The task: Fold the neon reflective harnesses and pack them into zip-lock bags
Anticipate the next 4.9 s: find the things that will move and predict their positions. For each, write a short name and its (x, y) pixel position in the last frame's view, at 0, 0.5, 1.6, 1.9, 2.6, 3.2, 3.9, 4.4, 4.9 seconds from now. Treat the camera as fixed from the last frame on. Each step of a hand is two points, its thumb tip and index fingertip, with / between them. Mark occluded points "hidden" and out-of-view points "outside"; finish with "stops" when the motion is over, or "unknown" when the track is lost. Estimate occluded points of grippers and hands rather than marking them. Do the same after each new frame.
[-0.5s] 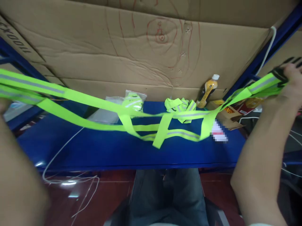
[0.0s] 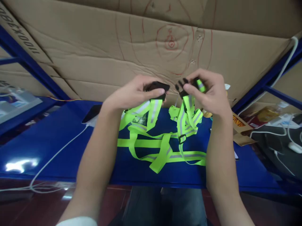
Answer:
neon reflective harness: (163, 135) (165, 137) (163, 137) (169, 127) (167, 122) (165, 124) (147, 102) (170, 115) (169, 108)
right hand: (183, 83)/(187, 84) (176, 89)/(174, 89) (161, 103)/(157, 100) (179, 75)/(179, 92) (176, 85)/(177, 88) (175, 88)/(178, 81) (199, 89)/(200, 90) (182, 85)/(183, 90) (190, 79)/(181, 71)

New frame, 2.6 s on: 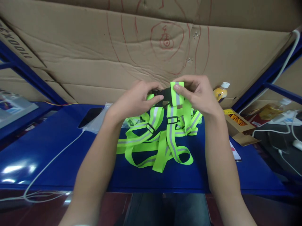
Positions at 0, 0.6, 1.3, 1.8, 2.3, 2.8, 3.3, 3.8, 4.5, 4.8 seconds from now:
neon reflective harness: (164, 126) (163, 127) (142, 105) (167, 119) (165, 112) (163, 111) (159, 120) (160, 117) (155, 118) (162, 117)
left hand: (164, 98)/(166, 96) (159, 80)/(160, 76) (118, 53)/(117, 46) (172, 87)/(174, 84) (158, 62)/(164, 79) (171, 83)/(166, 80) (164, 87)/(162, 88) (171, 101)/(168, 91) (167, 105)/(161, 96) (173, 96)/(166, 98)
right hand: (171, 86)/(174, 90) (171, 90)/(174, 82) (197, 90)/(198, 90) (178, 86)/(180, 91) (186, 79)/(175, 71) (173, 92)/(181, 99) (172, 95)/(165, 94) (169, 108)/(181, 107) (164, 104)/(157, 95) (173, 99)/(176, 102)

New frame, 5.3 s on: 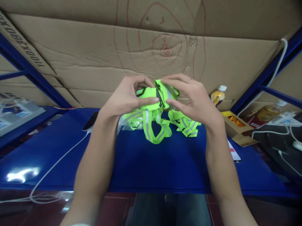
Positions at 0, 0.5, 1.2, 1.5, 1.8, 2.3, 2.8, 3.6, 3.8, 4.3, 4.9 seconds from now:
neon reflective harness: (153, 107) (164, 113) (163, 105) (166, 103) (163, 105) (168, 110) (164, 105) (163, 97) (167, 105) (165, 105) (159, 126)
left hand: (163, 103)/(155, 93) (176, 108)/(169, 98) (166, 102)/(166, 90) (173, 101)/(169, 86) (174, 99)/(166, 94) (175, 91)/(167, 88) (159, 76)/(163, 89) (165, 104)/(163, 87) (172, 113)/(173, 95) (155, 77)/(166, 104) (166, 133)/(162, 122)
right hand: (162, 104)/(156, 86) (169, 112)/(180, 111) (168, 109)/(166, 91) (165, 107)/(168, 96) (156, 110)/(165, 98) (166, 103)/(171, 103) (159, 97)/(170, 99) (161, 104)/(166, 85) (169, 119)/(178, 109) (169, 110)/(176, 107) (166, 131)/(159, 119)

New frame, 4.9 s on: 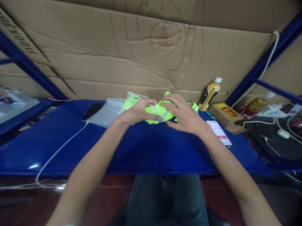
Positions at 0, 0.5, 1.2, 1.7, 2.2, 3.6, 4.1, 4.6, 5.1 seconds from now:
neon reflective harness: (159, 113) (170, 123) (168, 127) (161, 131) (170, 124) (169, 130) (171, 130) (167, 129) (168, 132)
left hand: (165, 119)/(161, 110) (163, 127)/(171, 123) (167, 123)/(174, 118) (170, 124)/(164, 130) (167, 129)/(164, 126) (163, 129)/(163, 125) (165, 133)/(167, 122) (171, 139)/(166, 135) (173, 138)/(170, 132)
right hand: (165, 118)/(158, 106) (173, 129)/(171, 125) (174, 130)/(171, 129) (173, 125)/(163, 122) (169, 138)/(167, 117) (162, 130)/(167, 127) (162, 137)/(166, 128) (168, 137)/(166, 128) (171, 119)/(168, 122)

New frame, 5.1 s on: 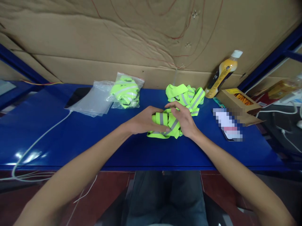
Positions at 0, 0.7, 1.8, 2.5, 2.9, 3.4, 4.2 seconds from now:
neon reflective harness: (165, 124) (164, 118) (160, 122) (164, 119) (168, 115) (164, 120) (168, 118)
left hand: (171, 131)/(168, 123) (170, 119)/(164, 114) (163, 104)/(164, 120) unknown
right hand: (170, 107)/(166, 110) (163, 113)/(162, 101) (163, 123)/(161, 114) (164, 127)/(163, 112) (167, 109)/(167, 102) (161, 125)/(167, 116) (162, 122)/(164, 109)

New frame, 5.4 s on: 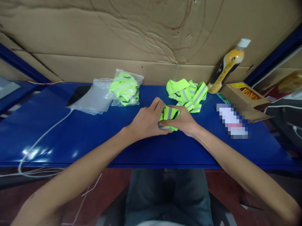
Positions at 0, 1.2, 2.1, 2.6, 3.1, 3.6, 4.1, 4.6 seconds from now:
neon reflective harness: (168, 117) (163, 112) (168, 105) (191, 90) (177, 101) (173, 110) (171, 117) (169, 116)
clear zip-lock bag: (93, 97) (93, 97) (96, 79) (145, 91) (145, 110) (133, 110) (135, 112) (132, 113)
left hand: (169, 130)/(165, 110) (139, 84)/(138, 74) (116, 88)/(82, 59) (152, 112)/(146, 60) (166, 125)/(169, 84) (162, 119)/(165, 99) (165, 124)/(171, 100) (165, 122)/(171, 93)
right hand: (158, 127)/(161, 113) (162, 120)/(164, 107) (168, 112)/(170, 101) (191, 99)/(188, 83) (178, 111)/(177, 96) (170, 117)/(169, 105) (166, 121)/(165, 112) (161, 118)/(160, 106)

